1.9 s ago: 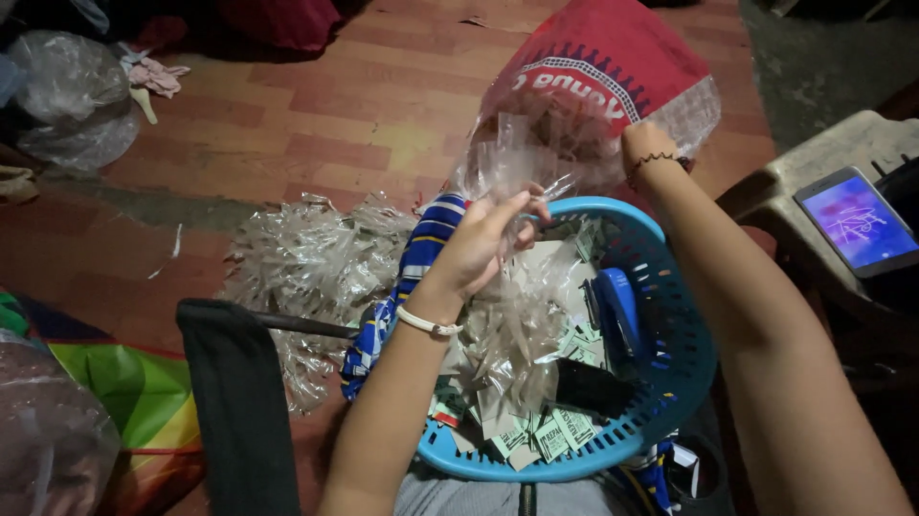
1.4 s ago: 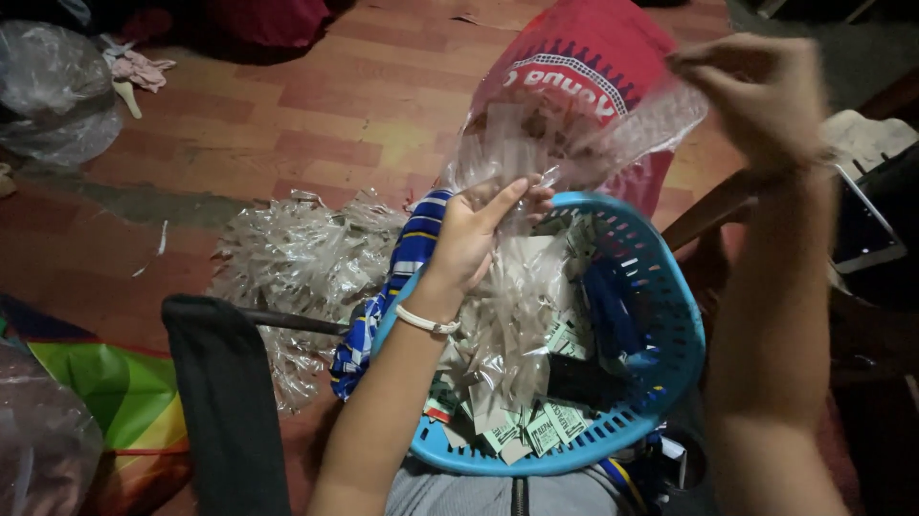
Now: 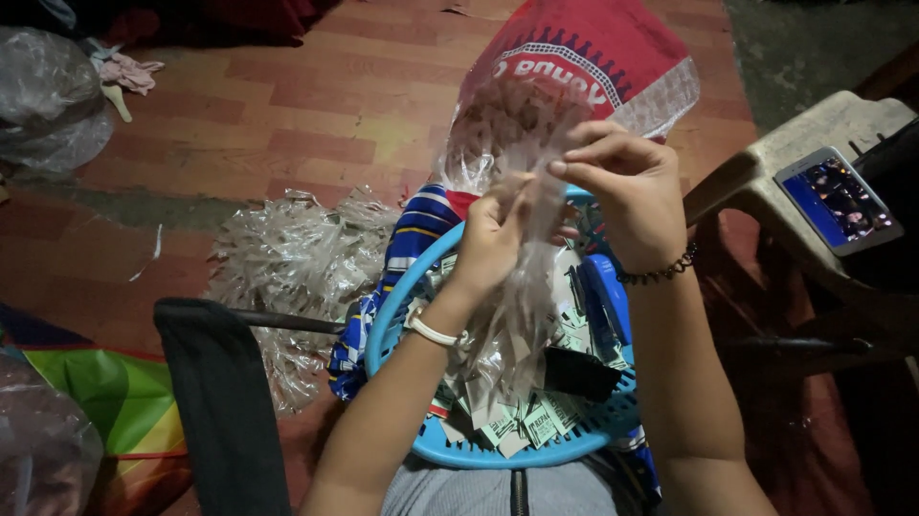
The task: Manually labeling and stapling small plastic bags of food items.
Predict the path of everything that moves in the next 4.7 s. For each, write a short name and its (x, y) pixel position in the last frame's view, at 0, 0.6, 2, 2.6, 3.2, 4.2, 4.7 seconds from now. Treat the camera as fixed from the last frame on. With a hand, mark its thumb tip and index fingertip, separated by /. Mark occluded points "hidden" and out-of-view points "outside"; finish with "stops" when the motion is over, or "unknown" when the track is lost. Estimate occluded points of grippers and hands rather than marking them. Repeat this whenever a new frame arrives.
bunch of clear plastic sachets: (517, 280) (525, 279) (521, 292) (490, 280) (500, 258) (497, 297) (523, 292)
green printed label card: hidden hidden hidden hidden (608, 432) (559, 185) (572, 184)
left hand: (541, 184)/(559, 187) (523, 177)/(526, 180) (559, 200)/(556, 181) (475, 164)/(483, 155) (516, 174)/(524, 159) (565, 220)/(555, 200) (589, 229)/(564, 225)
right hand: (546, 171)/(565, 152) (576, 213)/(597, 194) (552, 166)/(569, 148) (577, 246)/(592, 230) (685, 407)/(686, 383) (579, 194)/(613, 167) (593, 180)/(638, 146)

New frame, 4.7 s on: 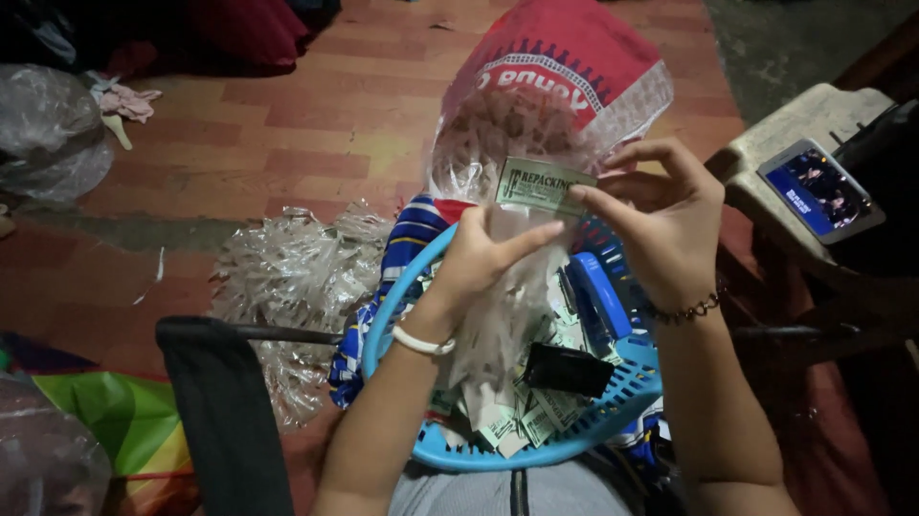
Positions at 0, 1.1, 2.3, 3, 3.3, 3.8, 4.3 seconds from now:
bunch of clear plastic sachets: (505, 294) (521, 310) (515, 331) (504, 288) (353, 155) hidden hidden
green printed label card: (546, 188) (577, 227) (566, 236) (479, 163) (263, 68) hidden hidden
blue stapler: (597, 298) (693, 201) (634, 197) (549, 253) (550, 256) (579, 301) (579, 301)
left hand: (565, 230)/(542, 228) (565, 237)/(569, 227) (570, 262)/(561, 264) (498, 185)/(502, 182) (294, 88)/(266, 73) (342, 94)/(327, 60) (421, 184)/(456, 141)
right hand: (565, 183)/(605, 148) (684, 178)/(691, 183) (683, 148)/(652, 171) (529, 268)/(541, 252) (520, 265)/(541, 261) (532, 233)/(552, 235) (470, 169)/(443, 149)

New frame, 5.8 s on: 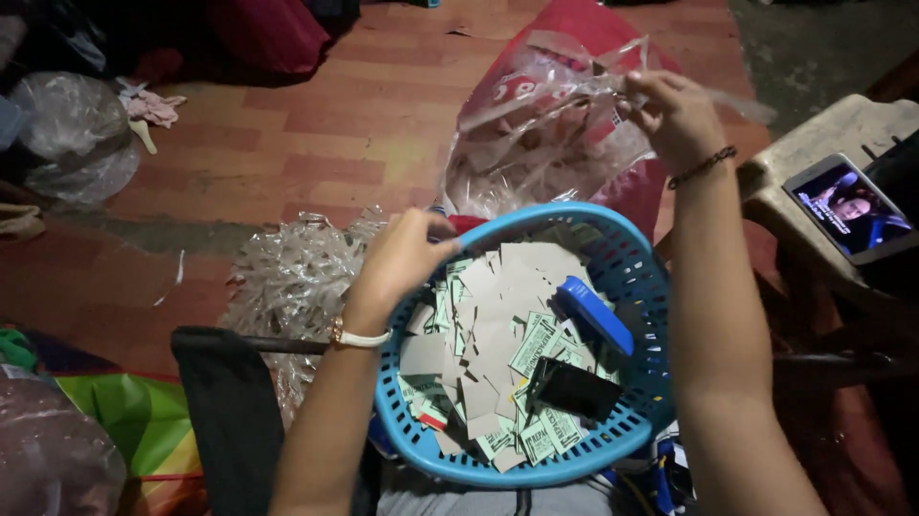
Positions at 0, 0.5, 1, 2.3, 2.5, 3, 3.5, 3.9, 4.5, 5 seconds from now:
bunch of clear plastic sachets: (589, 89) (608, 87) (541, 107) (585, 141) (564, 156) (458, 152) (521, 225) (516, 230) (516, 243) (515, 245)
left hand: (461, 245)/(453, 248) (589, 155)/(582, 149) (536, 79)/(515, 88) (564, 156)/(568, 154) (551, 167)/(552, 170) (474, 93)/(495, 118) (542, 207)/(552, 229) (524, 194)/(540, 205) (524, 195)/(539, 195) (548, 203)/(539, 193)
right hand: (622, 94)/(625, 82) (627, 95)/(627, 101) (594, 118)/(592, 123) (556, 174)/(558, 174) (557, 175)/(566, 181) (591, 133)/(647, 110) (569, 130)/(564, 109) (566, 140)/(570, 131) (531, 222)/(558, 207) (535, 219)/(548, 205)

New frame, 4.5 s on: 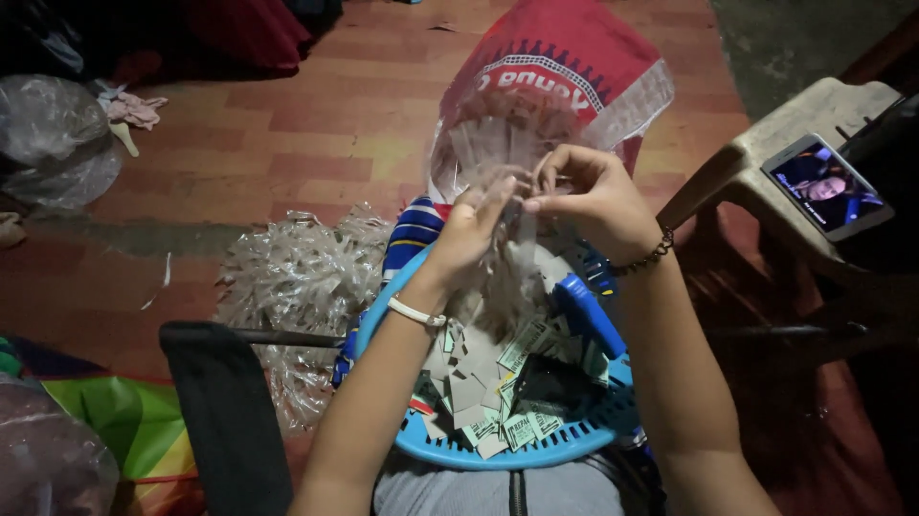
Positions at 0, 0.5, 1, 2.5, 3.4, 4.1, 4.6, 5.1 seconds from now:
bunch of clear plastic sachets: (505, 229) (505, 231) (507, 233) (516, 252) (520, 269) (518, 276) (444, 260) (458, 262)
left hand: (512, 182)/(527, 182) (535, 188)/(526, 178) (535, 198)/(529, 194) (527, 195)/(523, 183) (540, 203)/(555, 200) (537, 199)/(561, 194) (446, 162)/(452, 180) (472, 170)/(482, 187)
right hand: (519, 207)/(545, 192) (523, 205)/(536, 191) (527, 170)/(539, 146) (529, 185)/(544, 164) (537, 204)/(546, 182) (537, 180)/(549, 158) (532, 308)/(510, 287) (515, 288)/(511, 279)

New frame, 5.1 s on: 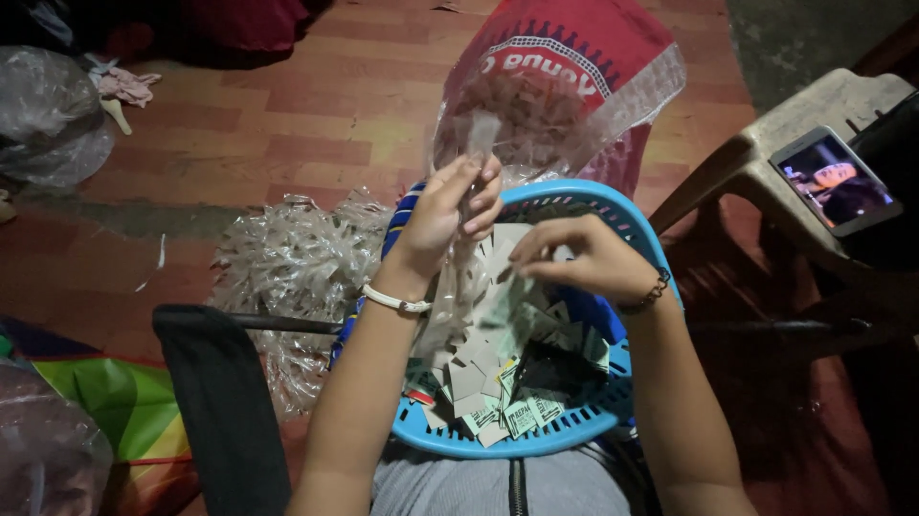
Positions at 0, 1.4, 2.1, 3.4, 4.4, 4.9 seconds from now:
blue stapler: (592, 312) (592, 312) (592, 312) (592, 312) (618, 255) (648, 177)
bunch of clear plastic sachets: (459, 251) (509, 297) (519, 281) (528, 288) (514, 279) (527, 290)
green printed label card: (503, 298) (564, 215) (588, 207) (597, 190) (569, 169) (574, 182)
left hand: (477, 156)/(486, 173) (556, 214)/(565, 224) (527, 188)/(546, 192) (568, 209)/(568, 208) (548, 187)/(551, 186) (550, 209)/(562, 193)
right hand: (517, 278)/(513, 269) (587, 190)/(566, 137) (550, 210)/(580, 214) (574, 178)/(600, 193) (602, 225)/(628, 224) (730, 112)/(685, 147)

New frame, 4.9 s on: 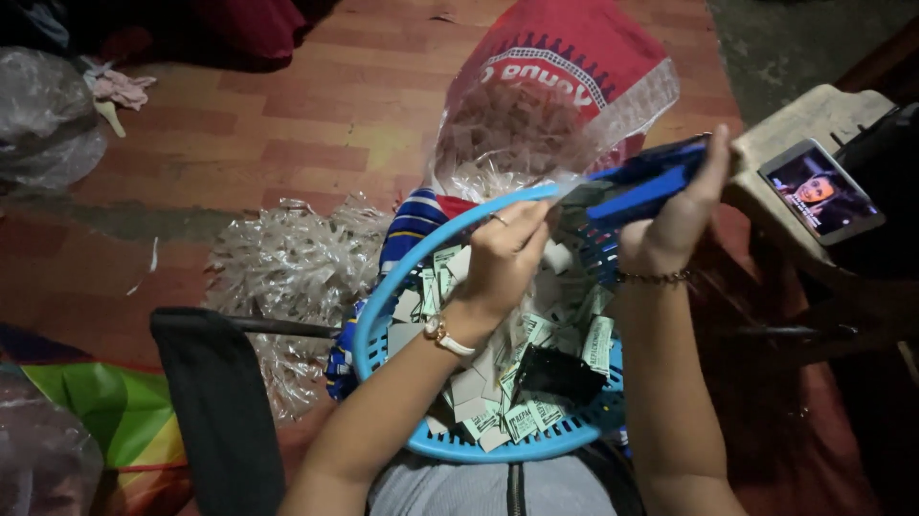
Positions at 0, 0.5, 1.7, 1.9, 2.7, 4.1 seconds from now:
blue stapler: (646, 183) (633, 198) (649, 227) (596, 264) (593, 294) (593, 294)
bunch of clear plastic sachets: (524, 294) (534, 301) (491, 297) (493, 277) (489, 293) (498, 313)
green printed label card: (572, 188) (581, 211) (549, 210) (548, 167) (555, 201) (579, 232)
black hole punch: (559, 377) (559, 377) (559, 377) (559, 377) (549, 370) (614, 258)
left hand: (547, 214)/(559, 199) (560, 228)/(565, 218) (521, 219)/(529, 195) (529, 197)/(528, 180) (534, 209)/(537, 205) (559, 247)/(569, 233)
right hand: (722, 123)/(679, 156) (717, 147)/(639, 172) (691, 175)/(665, 193) (562, 251)/(570, 254) (555, 388)/(554, 369) (595, 285)/(633, 225)

